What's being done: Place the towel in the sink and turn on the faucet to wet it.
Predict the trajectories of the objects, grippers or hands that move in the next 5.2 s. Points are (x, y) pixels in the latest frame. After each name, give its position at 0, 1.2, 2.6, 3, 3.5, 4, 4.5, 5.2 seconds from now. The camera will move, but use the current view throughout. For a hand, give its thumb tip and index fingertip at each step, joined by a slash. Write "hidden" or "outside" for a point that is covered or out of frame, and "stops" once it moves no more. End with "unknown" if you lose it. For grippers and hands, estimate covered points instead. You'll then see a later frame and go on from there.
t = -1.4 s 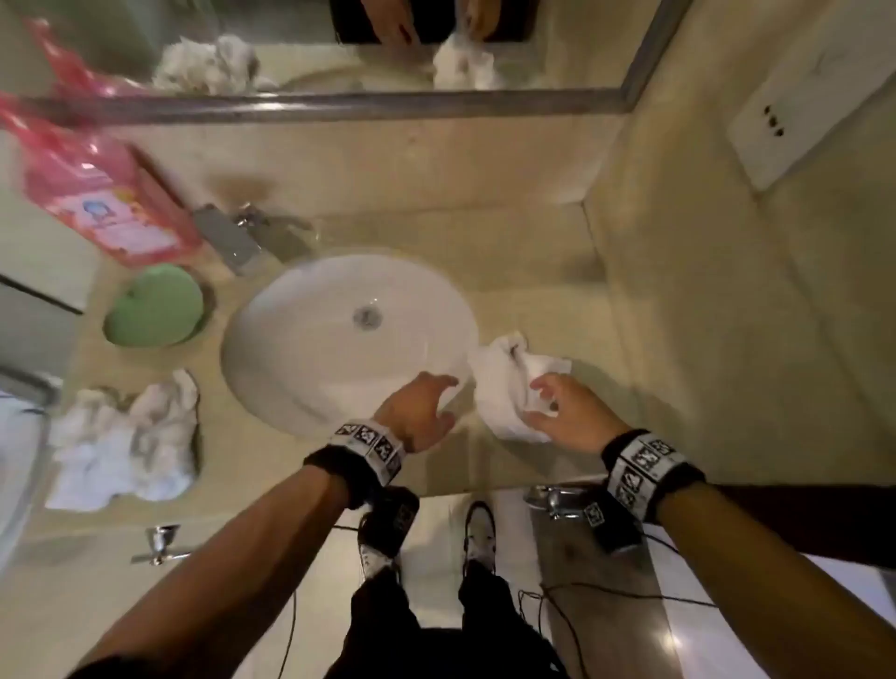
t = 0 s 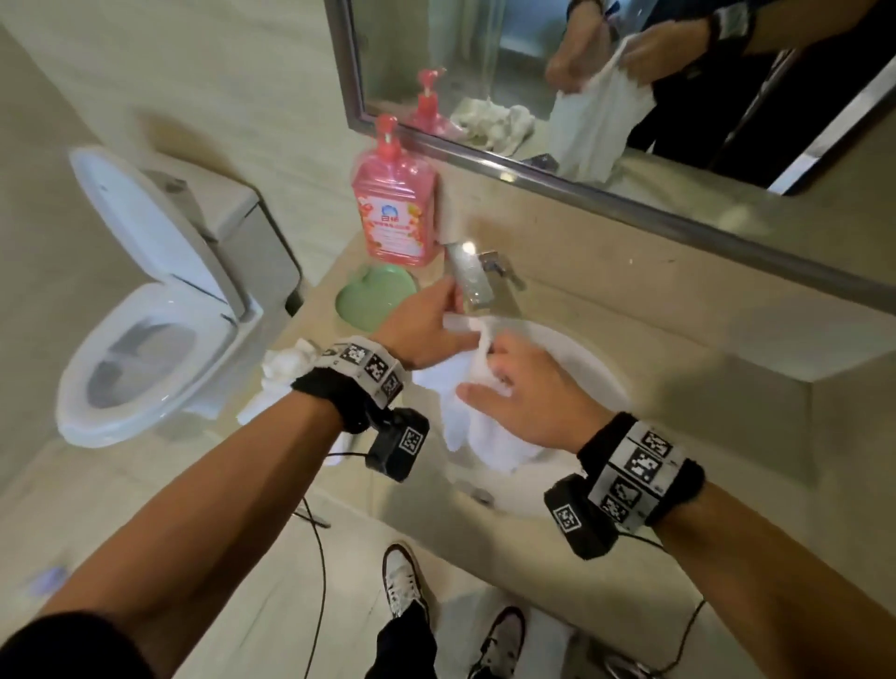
white towel with flower emblem: (479, 403) (393, 348) (479, 308) (501, 293) (535, 289) (540, 309) (555, 293) (514, 258)
left hand: (480, 330)/(461, 314) (384, 328)/(387, 352) (454, 271)/(449, 291) (471, 201)/(477, 235) (542, 190)/(548, 202) (541, 206)/(562, 227) (497, 237)/(470, 263) (527, 130)/(547, 163)
right hand: (463, 385)/(500, 394) (391, 305)/(388, 292) (514, 251)/(520, 259) (546, 234)/(552, 235) (562, 182)/(533, 242) (559, 172)/(541, 235) (581, 247)/(628, 257) (529, 109)/(508, 174)

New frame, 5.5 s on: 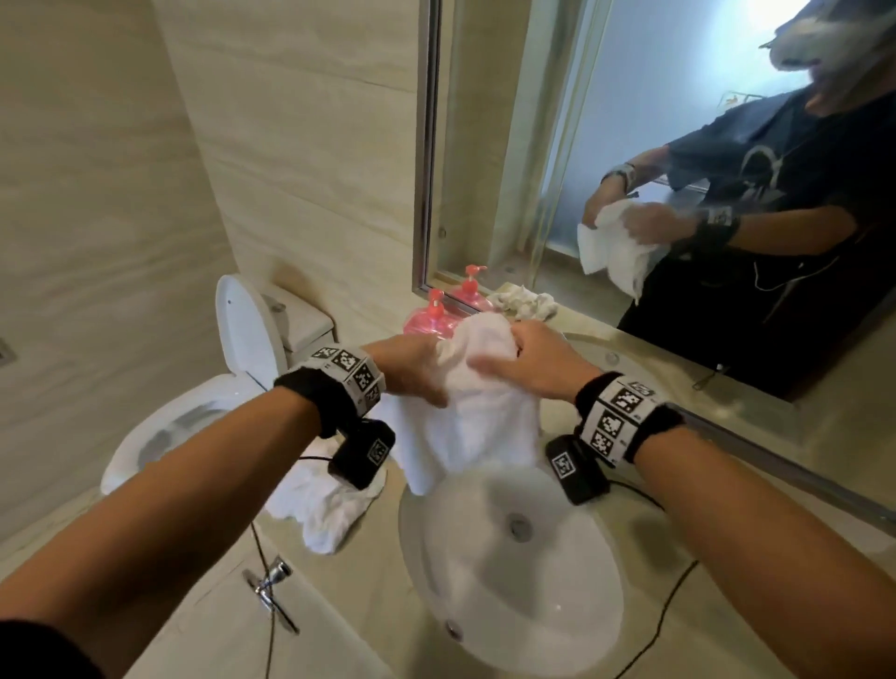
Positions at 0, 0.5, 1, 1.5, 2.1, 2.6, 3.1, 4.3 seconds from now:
white towel with flower emblem: (470, 406) (438, 371) (436, 371) (441, 351) (451, 344) (451, 364) (444, 388) (462, 387)
left hand: (447, 400)/(448, 374) (441, 282)/(459, 321) (453, 360)/(453, 344) (414, 325)/(406, 350) (456, 297)/(476, 320) (417, 382)/(416, 339) (429, 328)/(407, 352) (429, 326)/(423, 343)
right hand: (470, 352)/(498, 358) (447, 307)/(442, 327) (449, 302)/(452, 330) (475, 344)/(473, 342) (463, 307)/(454, 325) (453, 411)/(481, 343) (499, 331)/(494, 348) (480, 336)/(495, 355)

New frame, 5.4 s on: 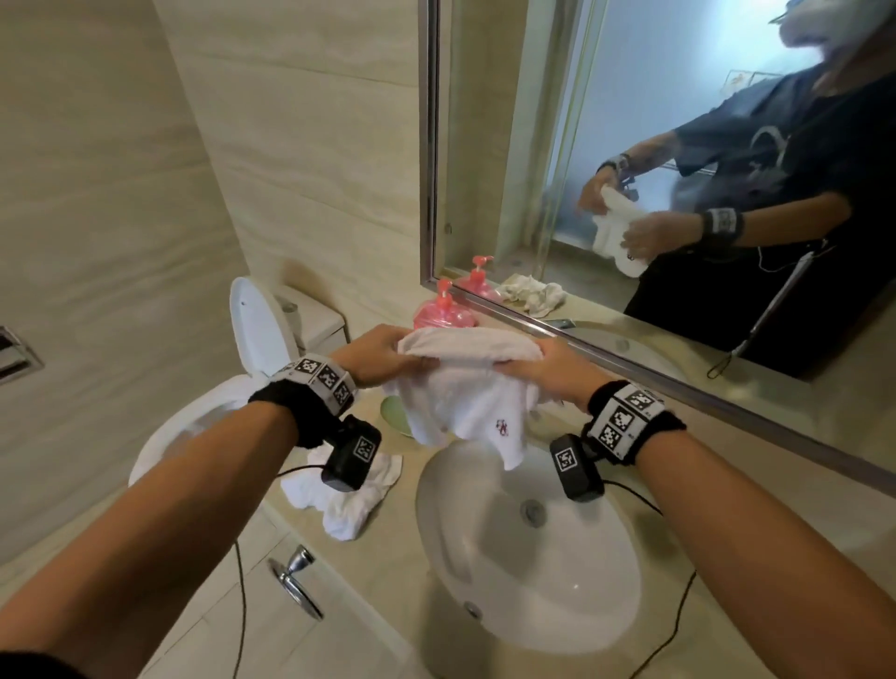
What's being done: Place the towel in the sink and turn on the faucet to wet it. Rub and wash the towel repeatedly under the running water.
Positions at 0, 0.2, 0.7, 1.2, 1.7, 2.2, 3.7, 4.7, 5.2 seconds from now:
white towel with flower emblem: (468, 385) (464, 364) (467, 398) (465, 399) (488, 373) (479, 429) (482, 451) (508, 453) (474, 454)
left hand: (439, 362)/(432, 361) (458, 304)/(472, 343) (493, 356)/(481, 379) (445, 383)/(443, 380) (485, 333)/(498, 367) (474, 422)/(457, 429) (473, 426)/(467, 437) (485, 436)/(492, 427) (466, 429)/(462, 430)
right hand: (495, 364)/(504, 367) (466, 332)/(465, 345) (482, 327)/(488, 362) (497, 414)/(506, 409) (492, 337)/(487, 349) (489, 426)/(494, 410) (496, 447)/(494, 446) (523, 422)/(518, 426) (494, 435)/(489, 441)

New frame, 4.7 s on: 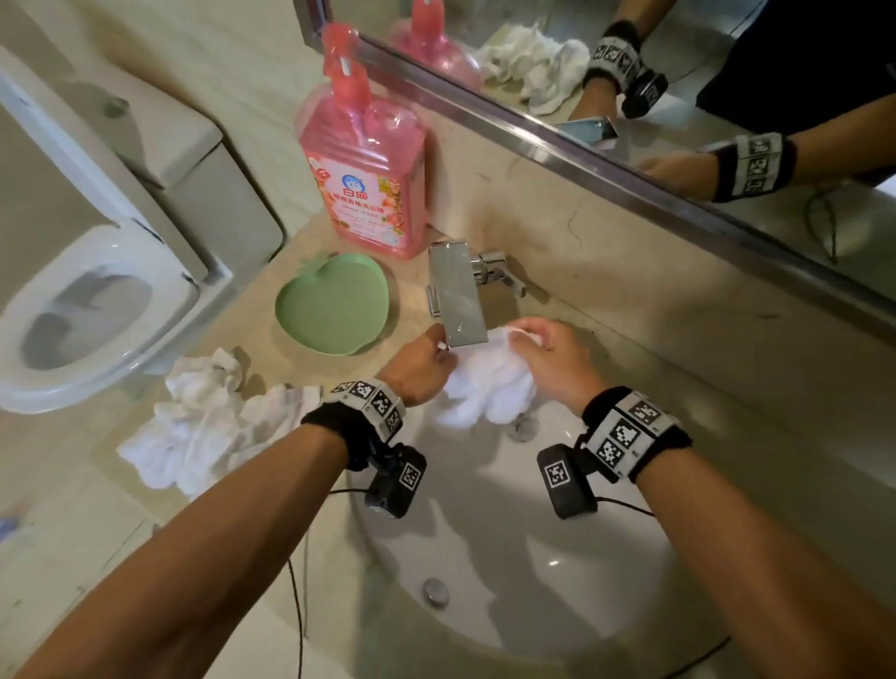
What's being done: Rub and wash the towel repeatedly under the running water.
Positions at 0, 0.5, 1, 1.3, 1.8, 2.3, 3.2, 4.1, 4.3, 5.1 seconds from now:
white towel with flower emblem: (487, 381) (434, 382) (463, 398) (464, 383) (460, 380) (483, 379) (478, 386) (430, 385) (457, 384) (458, 389)
left hand: (451, 354)/(463, 332) (417, 347)/(413, 344) (496, 354)/(482, 357) (459, 349)/(473, 342) (441, 347)/(446, 350) (469, 356)/(476, 350) (471, 356)/(475, 334) (424, 350)/(424, 354) (443, 368)/(454, 365) (438, 361)/(444, 351)
right hand: (514, 332)/(505, 337) (465, 349)/(457, 356) (461, 372)/(470, 369) (472, 337)/(470, 335) (464, 343)/(459, 341) (490, 343)/(489, 354) (470, 368)/(471, 366) (441, 356)/(439, 358) (457, 353)/(450, 346) (449, 359)/(438, 352)

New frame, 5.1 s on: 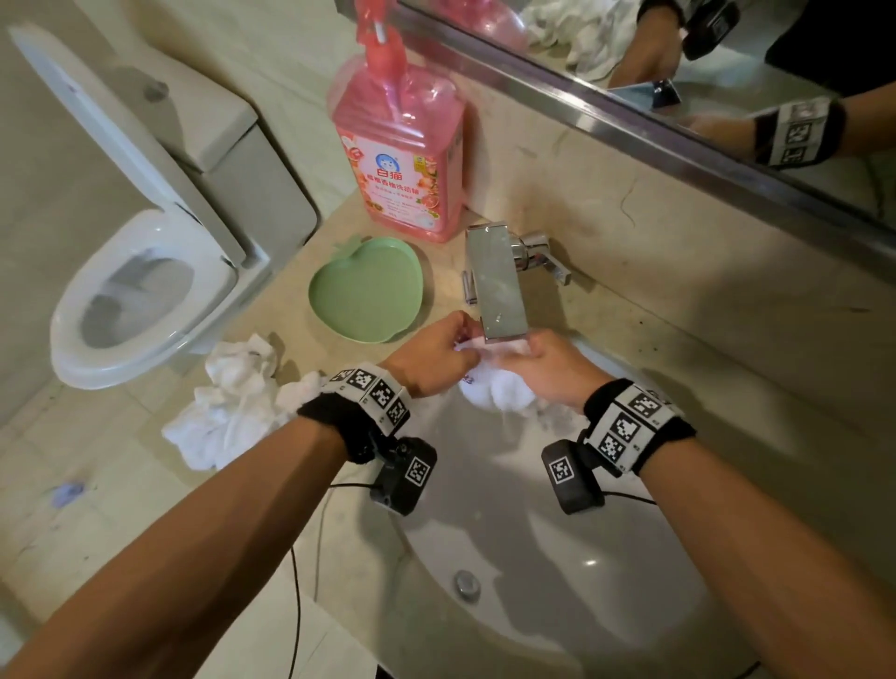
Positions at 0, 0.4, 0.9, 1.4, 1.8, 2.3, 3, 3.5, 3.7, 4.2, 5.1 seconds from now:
white towel with flower emblem: (496, 382) (518, 385) (500, 375) (509, 370) (512, 370) (490, 371) (491, 377) (482, 378) (483, 383) (489, 382) (533, 372)
left hand: (475, 352)/(481, 342) (518, 348)/(523, 337) (493, 341)/(495, 336) (477, 364)/(482, 364) (501, 334)/(521, 321) (467, 311)/(463, 328) (486, 345)/(479, 356) (463, 360)/(471, 350) (465, 373)/(476, 332) (462, 365)/(460, 350) (484, 332)/(495, 342)
right hand: (487, 350)/(475, 343) (501, 375)/(504, 358) (502, 353)/(497, 343) (519, 315)/(512, 314) (521, 343)/(513, 346) (503, 365)/(506, 348) (512, 358)/(494, 342) (511, 370)/(491, 347) (514, 373)/(487, 370) (557, 354)/(533, 359) (572, 334)/(556, 340)

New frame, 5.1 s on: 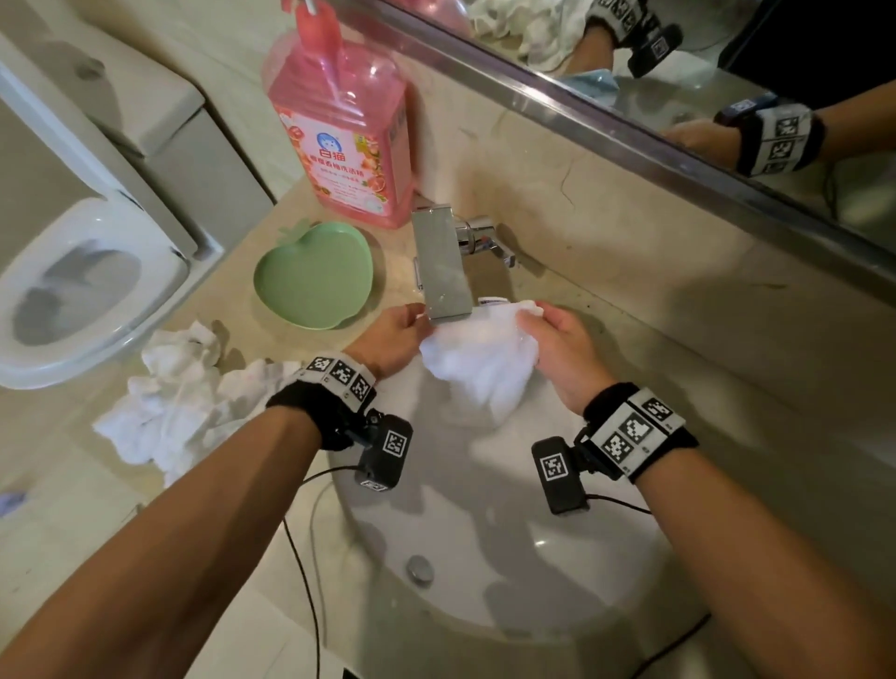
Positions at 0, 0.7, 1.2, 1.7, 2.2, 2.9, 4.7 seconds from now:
white towel with flower emblem: (482, 354) (398, 356) (452, 363) (462, 357) (433, 378) (468, 356) (464, 359)
left hand: (433, 316)/(445, 326) (377, 289)/(381, 312) (437, 358)/(443, 335) (455, 368)/(438, 322) (416, 351)/(407, 339) (454, 324)/(442, 309) (449, 356)/(444, 336)
right hand: (517, 315)/(502, 322) (422, 323)/(418, 336) (465, 307)/(463, 327) (482, 346)/(488, 343) (449, 382)/(481, 329) (488, 348)/(509, 361) (451, 388)/(456, 355)

